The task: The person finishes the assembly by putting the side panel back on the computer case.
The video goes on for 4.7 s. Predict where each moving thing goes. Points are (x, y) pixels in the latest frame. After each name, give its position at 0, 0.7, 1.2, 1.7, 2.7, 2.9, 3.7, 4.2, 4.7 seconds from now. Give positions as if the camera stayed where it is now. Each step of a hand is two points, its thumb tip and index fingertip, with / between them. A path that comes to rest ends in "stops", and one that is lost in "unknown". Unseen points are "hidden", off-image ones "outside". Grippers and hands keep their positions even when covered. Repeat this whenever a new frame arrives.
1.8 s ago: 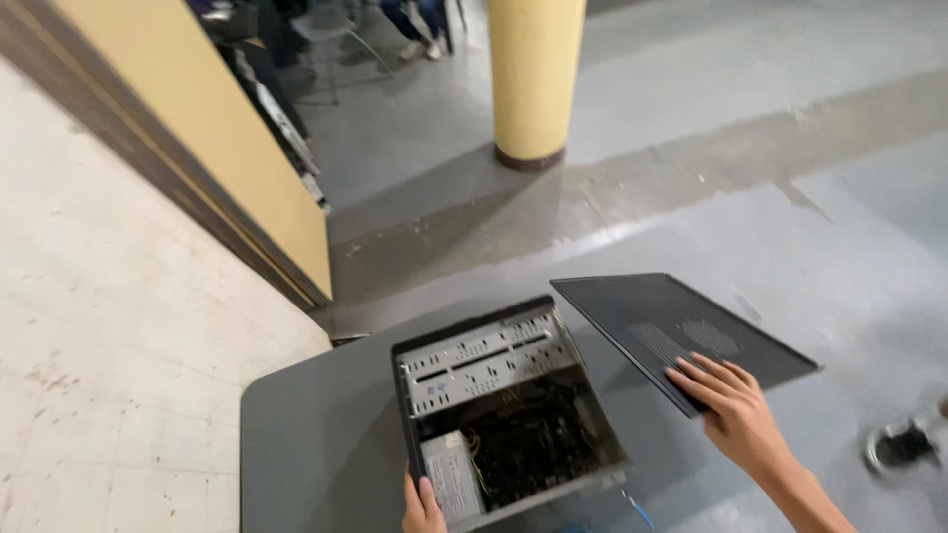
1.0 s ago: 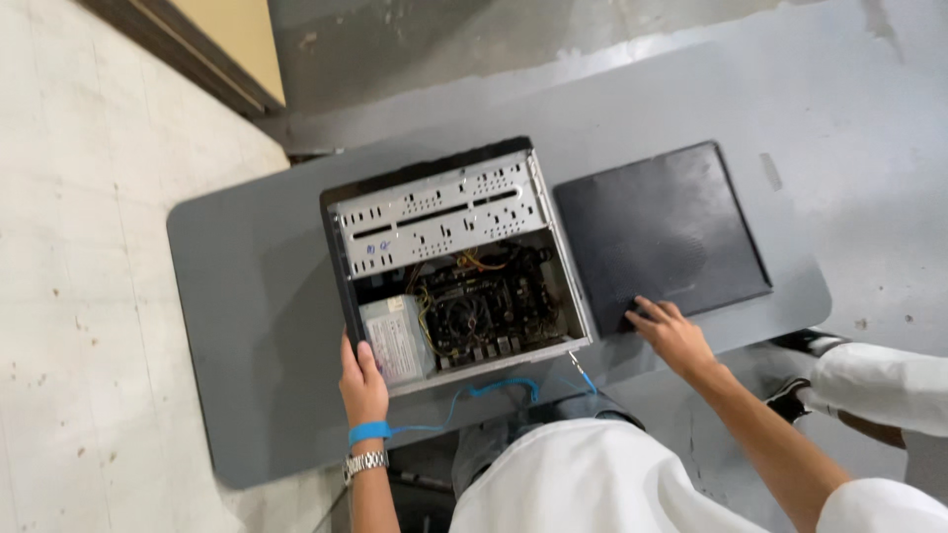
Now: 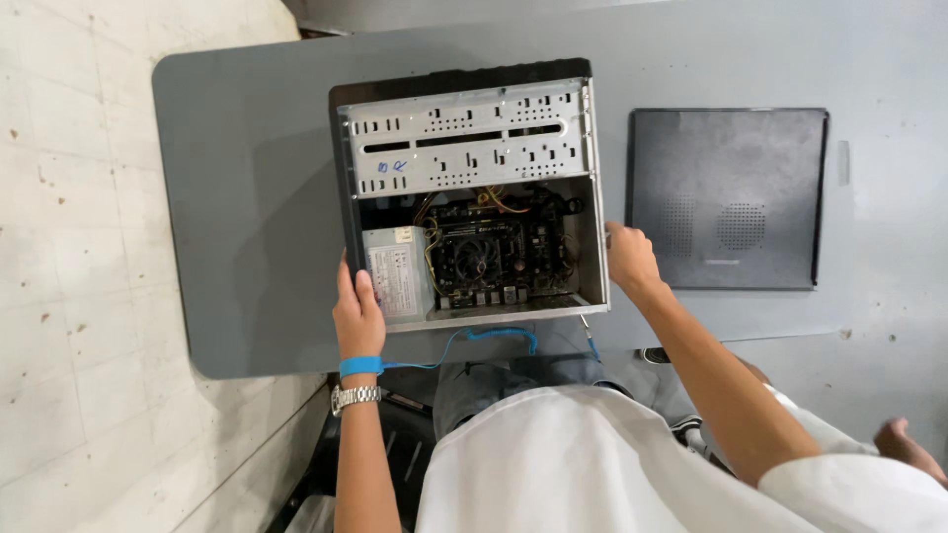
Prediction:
left hand: (363, 284)/(351, 264) (359, 281)/(346, 256) (361, 278)/(346, 253) (359, 275)/(344, 253) (359, 253)/(348, 246) (355, 251)/(345, 244) (360, 259)/(334, 237) (459, 269)/(472, 243) (481, 283)/(478, 241)
right hand: (603, 253)/(607, 237) (622, 277)/(624, 268) (637, 315)/(625, 345) (598, 268)/(593, 269) (548, 255)/(551, 259) (527, 272)/(529, 268) (505, 294)/(510, 295) stops

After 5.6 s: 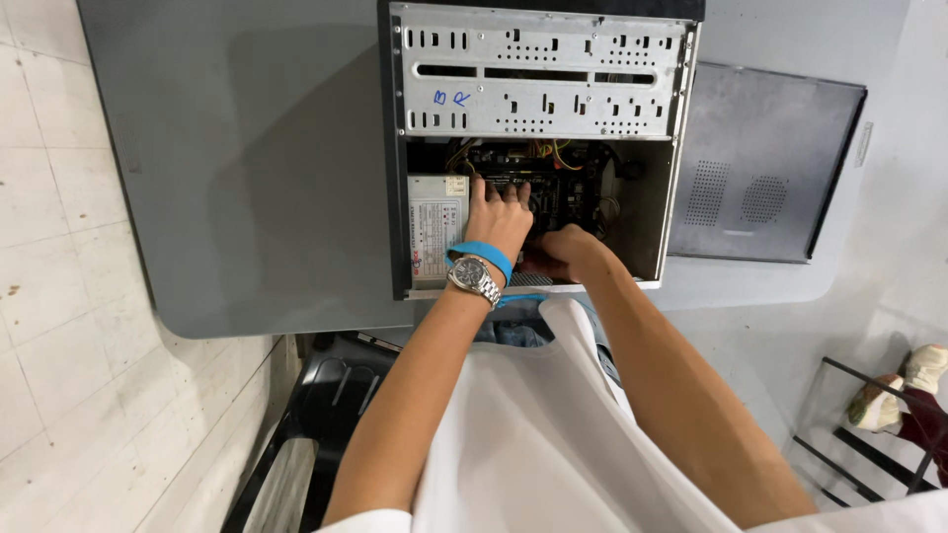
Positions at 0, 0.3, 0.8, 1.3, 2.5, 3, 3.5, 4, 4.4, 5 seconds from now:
black CPU cooler fan: (532, 207) (532, 207) (532, 207) (506, 216) (571, 226) (772, 208) (696, 234) (687, 234) (686, 230) (673, 247)
left hand: (506, 225)/(525, 192) (511, 216)/(524, 200) (460, 218)/(469, 195) (459, 219)/(470, 194) (465, 219)/(474, 193) stops
right hand: (531, 256)/(537, 261) (547, 234)/(549, 246) (545, 220)/(555, 205) (523, 256)/(511, 191) (577, 273)/(570, 192) (761, 259)/(785, 182) (703, 272)/(707, 218) (699, 271)/(700, 222) (674, 210)/(681, 205) (660, 219)/(667, 220)

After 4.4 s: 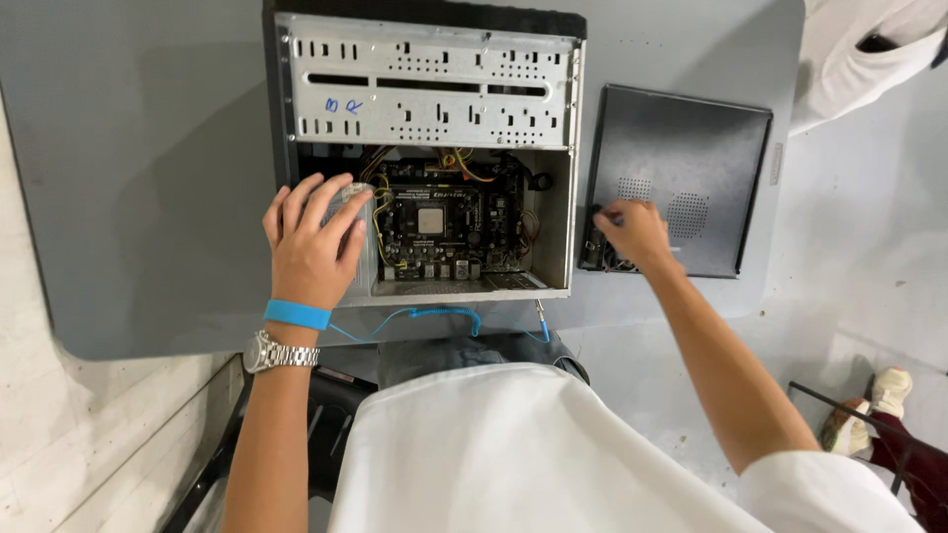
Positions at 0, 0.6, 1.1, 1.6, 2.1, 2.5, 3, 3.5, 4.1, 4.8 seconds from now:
black CPU cooler fan: (604, 244) (596, 262) (606, 261) stops
left hand: (360, 226)/(369, 202) (354, 224)/(366, 200) (354, 222)/(365, 199) (351, 223)/(362, 199) (348, 223)/(359, 199) (348, 224)/(357, 200) (347, 224)/(358, 200) (346, 225)/(357, 201) (348, 224)/(357, 201) (386, 248)/(362, 191)
right hand: (592, 225)/(601, 220) (583, 235)/(591, 236) (614, 216)/(610, 211) (518, 220)/(512, 204) (476, 251)/(476, 247) (478, 254)/(479, 248) (478, 253)/(479, 245) (476, 251)/(478, 237) (485, 265)/(479, 260) (478, 262)/(474, 254)

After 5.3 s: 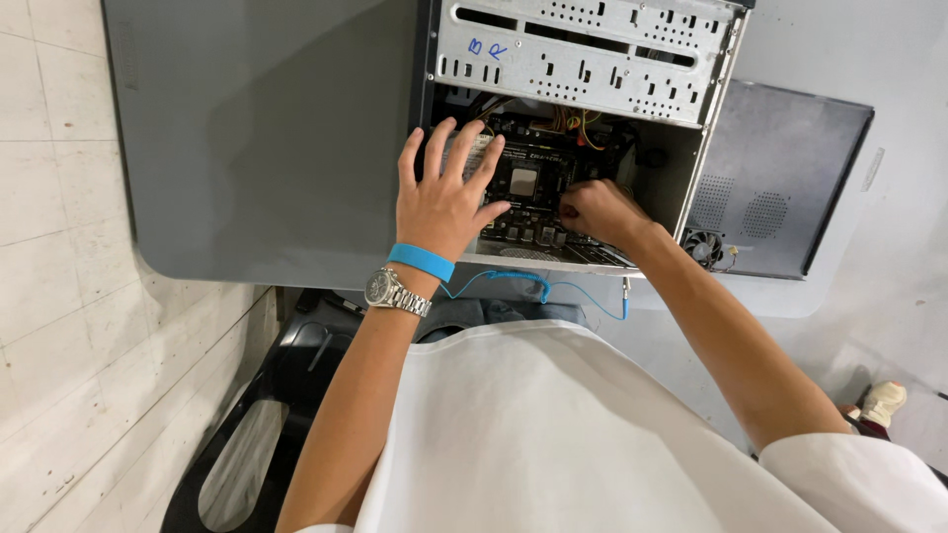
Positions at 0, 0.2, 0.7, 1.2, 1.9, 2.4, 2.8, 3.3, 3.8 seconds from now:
right hand: (563, 230)/(566, 221) (567, 236)/(567, 230) (568, 228)/(564, 219) (565, 225)/(557, 216) (556, 220)/(568, 207) (549, 224)/(572, 207) (560, 218)/(576, 206) (558, 213)/(583, 207) (574, 228)/(587, 216)

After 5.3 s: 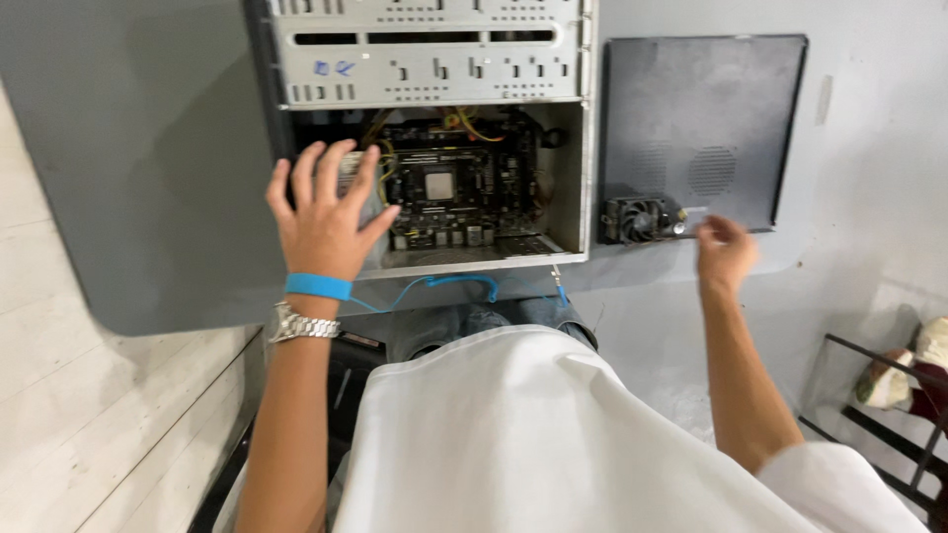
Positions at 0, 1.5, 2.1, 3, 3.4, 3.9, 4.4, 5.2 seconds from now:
square silver CPU chip: (438, 187) (438, 187) (438, 187) (438, 187) (434, 188) (431, 198) (439, 248) (373, 366)
right hand: (706, 229)/(710, 219) (455, 204)/(470, 184) (458, 163)/(464, 157) (448, 207)/(449, 178) (449, 215)/(455, 186) (438, 228)/(449, 187) (438, 275)/(478, 219) (371, 385)/(421, 318)

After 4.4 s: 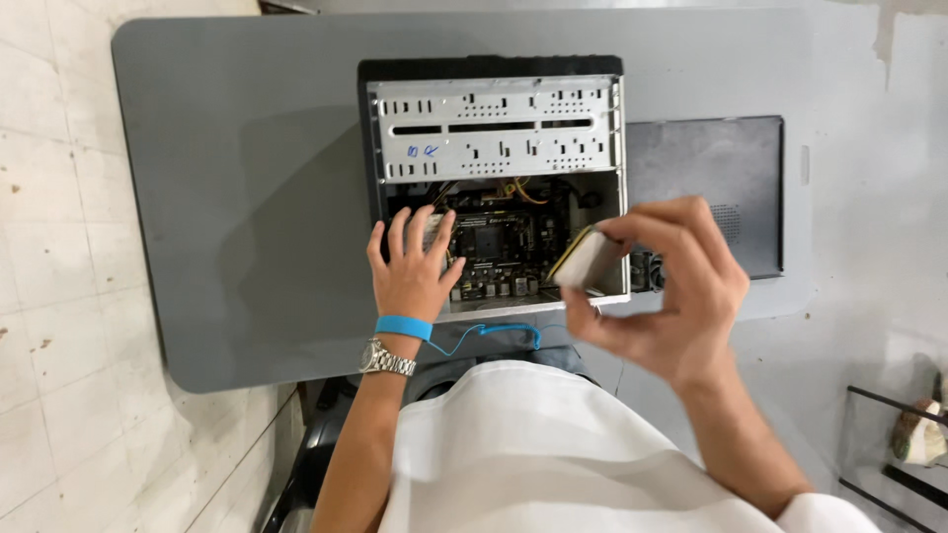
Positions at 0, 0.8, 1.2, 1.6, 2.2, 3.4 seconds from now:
square silver CPU chip: (584, 259) (616, 350) (609, 366) (648, 370) (715, 381) (771, 476)
right hand: (576, 282)/(611, 237) (563, 347)/(607, 291) (563, 364)/(591, 297) (590, 363)/(612, 307) (627, 383)/(633, 322) (678, 486)/(662, 391)

